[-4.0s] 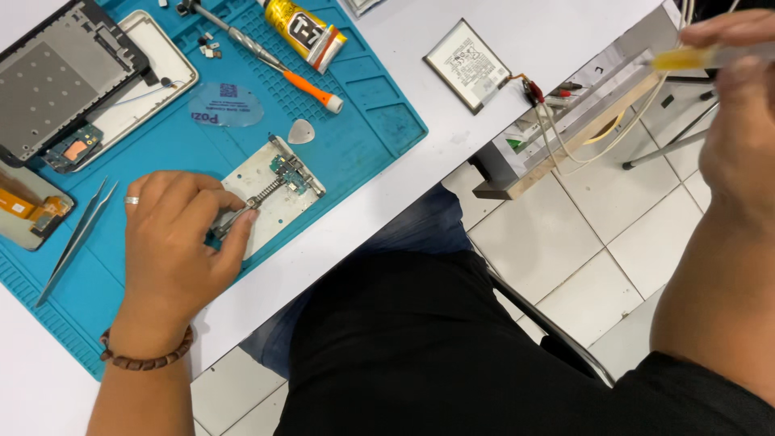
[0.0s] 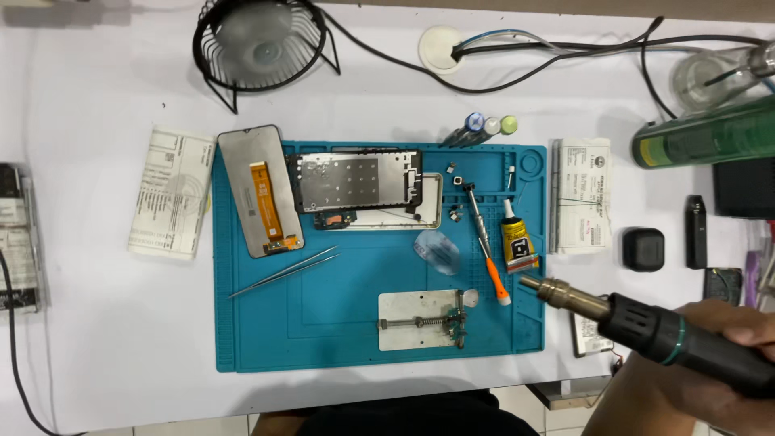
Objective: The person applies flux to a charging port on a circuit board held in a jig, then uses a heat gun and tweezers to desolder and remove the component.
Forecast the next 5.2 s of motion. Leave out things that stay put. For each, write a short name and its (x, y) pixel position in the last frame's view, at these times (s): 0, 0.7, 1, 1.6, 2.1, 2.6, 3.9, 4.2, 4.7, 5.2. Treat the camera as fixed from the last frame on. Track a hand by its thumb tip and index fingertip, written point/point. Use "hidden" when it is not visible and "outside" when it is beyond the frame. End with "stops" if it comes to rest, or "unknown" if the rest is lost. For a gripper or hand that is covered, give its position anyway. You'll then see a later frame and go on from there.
black and teal heat gun: (666, 338) outside outside outside outside outside outside outside outside outside
metal tweezers: (286, 271) (286, 271) (286, 271) (290, 267) (375, 345) (400, 340) (406, 344) (413, 392) (410, 364) (413, 360)
left hand: (342, 229)/(340, 236) (380, 350)/(380, 326) outside (283, 300)/(283, 296) (373, 383)/(373, 368) (398, 371)/(392, 363) (403, 372)/(392, 376) (405, 428)/(421, 396) (408, 394)/(409, 391) (411, 391)/(410, 391)
right hand: (751, 332)/outside outside outside outside outside outside outside outside outside outside

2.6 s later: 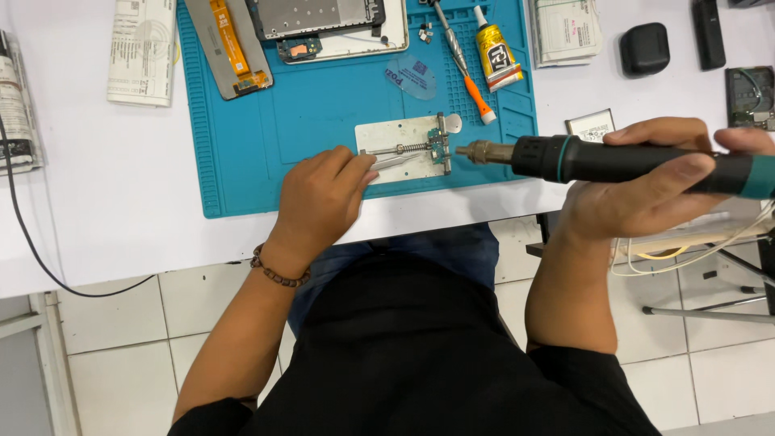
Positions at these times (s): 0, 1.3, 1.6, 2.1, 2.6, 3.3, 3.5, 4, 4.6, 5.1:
black and teal heat gun: (612, 163) (606, 157) (595, 152) (586, 147) (579, 148) stops
metal tweezers: (381, 162) (388, 163) (401, 211) (398, 192) stops
left hand: (376, 175)/(371, 171) (380, 172)/(370, 179) (388, 224)/(405, 202) (391, 202)/(396, 210) stops
right hand: (706, 166)/(720, 139) (682, 144)/(682, 133) (673, 135)/(677, 125) (662, 133)/(664, 124) (653, 127)/(658, 117) (650, 126)/(667, 116) (646, 126)/(657, 114) (647, 124)/(663, 112) (649, 122)/(663, 110) (648, 124)/(654, 118)

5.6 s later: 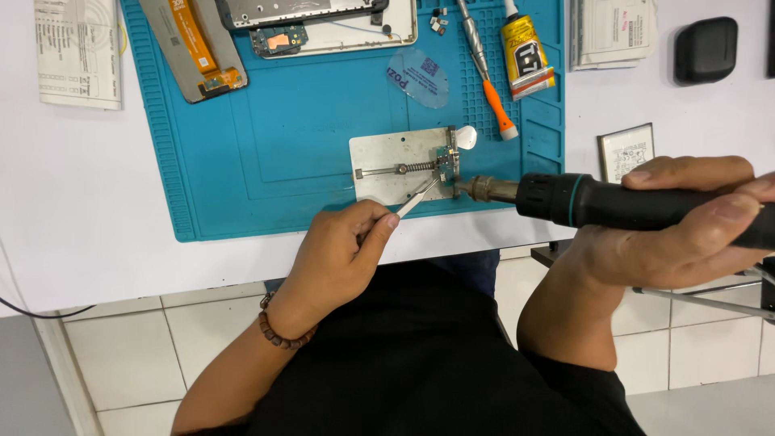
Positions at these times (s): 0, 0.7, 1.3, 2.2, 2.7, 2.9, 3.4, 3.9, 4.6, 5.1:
metal tweezers: (402, 210) (401, 212) (387, 214) (383, 209) stops
left hand: (396, 226)/(392, 246) (395, 229)/(393, 248) (377, 233)/(378, 241) (372, 224)/(373, 227) stops
right hand: (746, 206)/(744, 177) (737, 213)/(735, 189) (742, 211)/(741, 185) (727, 207)/(732, 181) (728, 205)/(732, 175) (728, 204)/(729, 178) (733, 209)/(733, 181) (732, 211)/(741, 187) stops

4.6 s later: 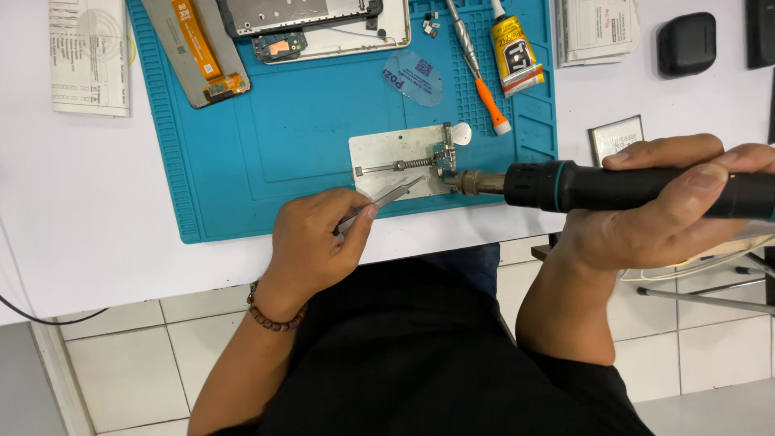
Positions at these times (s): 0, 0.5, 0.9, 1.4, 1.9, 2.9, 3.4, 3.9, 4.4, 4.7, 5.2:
metal tweezers: (381, 201) (381, 202) (381, 202) (380, 201) (381, 202) (361, 200) (364, 204) stops
left hand: (372, 215)/(370, 223) (374, 215)/(372, 222) (373, 216)/(367, 225) (370, 215)/(366, 224) (373, 214)/(369, 222) (346, 222)/(347, 221) (349, 218)/(354, 221) (353, 219)/(350, 226) stops
right hand: (714, 178)/(721, 152) (710, 179)/(721, 156) (710, 182)/(718, 159) (712, 178)/(719, 160) (720, 183)/(728, 157) (718, 183)/(725, 163) (720, 186)/(722, 162) (711, 186)/(714, 167) (716, 183)/(729, 169) (717, 180)/(724, 156) (713, 182)/(721, 161)

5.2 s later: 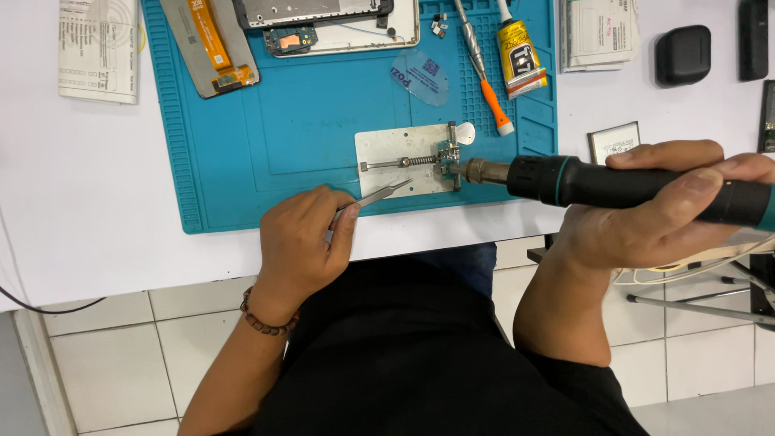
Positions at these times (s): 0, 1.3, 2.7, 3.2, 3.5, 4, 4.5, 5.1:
right hand: (711, 179)/(718, 160) (719, 183)/(736, 155) (711, 185)/(721, 167) (714, 184)/(729, 162) (718, 184)/(725, 174) (723, 188)/(726, 178) (722, 185)/(725, 176) (710, 183)/(718, 173)

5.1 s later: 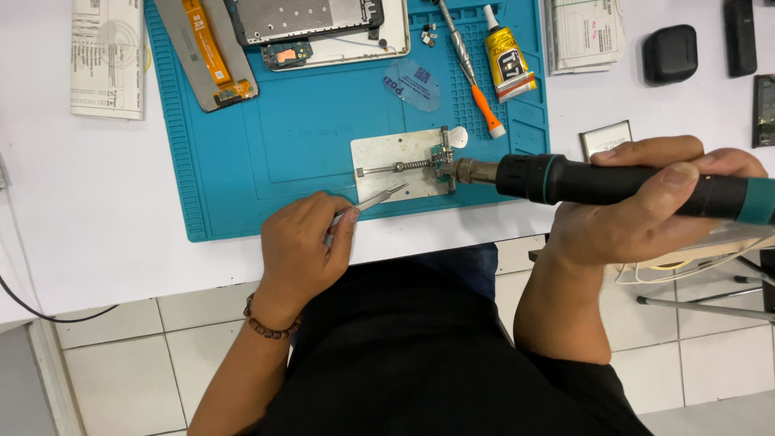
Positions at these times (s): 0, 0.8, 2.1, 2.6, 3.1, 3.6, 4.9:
metal tweezers: (366, 203) (365, 204) (367, 204) (367, 204) (366, 203) (394, 208) (414, 221)
left hand: (353, 217)/(351, 227) (354, 217)/(352, 227) (355, 217)/(353, 223) (355, 218)/(352, 225) (354, 215)/(352, 225) (385, 224)/(381, 232) (414, 241)/(425, 243)
right hand: (685, 174)/(694, 165) (680, 170)/(686, 161) (692, 168)/(697, 159) (695, 171)/(699, 161) (688, 169)/(690, 161) (692, 174)/(703, 156) (710, 169)/(705, 157)

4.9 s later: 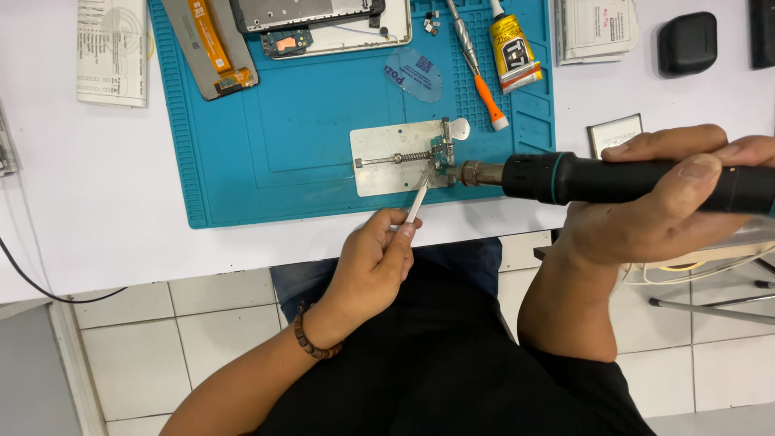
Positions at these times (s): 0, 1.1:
right hand: (711, 164)/(709, 152) (689, 155)/(696, 144)

